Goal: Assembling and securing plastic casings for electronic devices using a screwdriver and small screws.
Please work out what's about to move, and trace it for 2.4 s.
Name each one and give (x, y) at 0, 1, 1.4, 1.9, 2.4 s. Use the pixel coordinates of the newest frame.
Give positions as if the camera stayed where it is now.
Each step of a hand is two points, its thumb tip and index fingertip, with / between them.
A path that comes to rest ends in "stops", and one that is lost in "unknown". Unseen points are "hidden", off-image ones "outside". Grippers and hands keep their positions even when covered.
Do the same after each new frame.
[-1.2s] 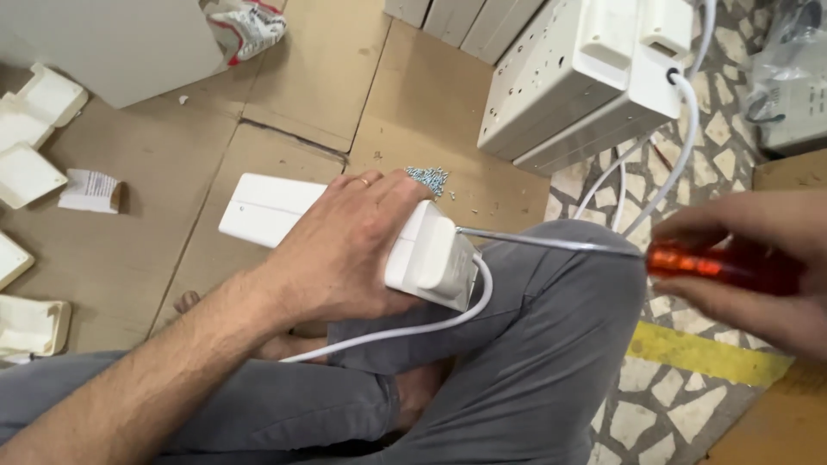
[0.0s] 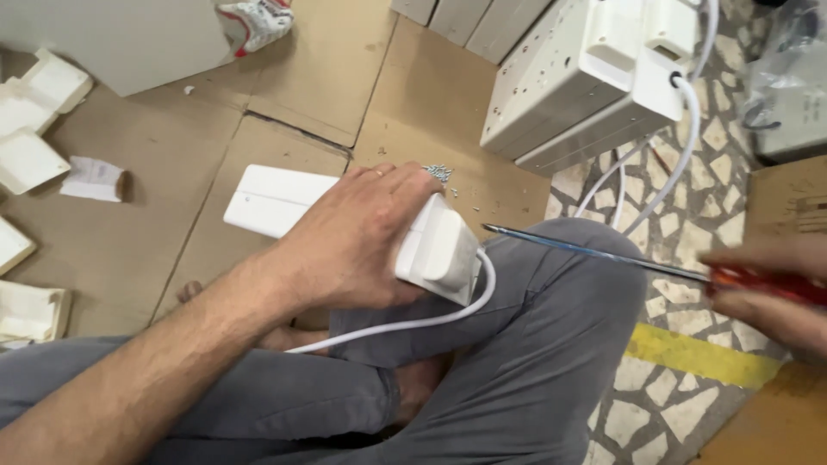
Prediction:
red-handled screwdriver: (691, 274) (630, 339) (615, 329) (624, 326) (609, 274)
left hand: (417, 289)/(435, 201) (418, 286)/(439, 192) (419, 283)/(437, 193) (422, 282)/(437, 195) (307, 275)/(309, 165)
right hand: (706, 309)/(698, 278) (653, 374)/(642, 322) (644, 371)/(640, 310) (640, 344)/(642, 319) (628, 316)/(619, 279)

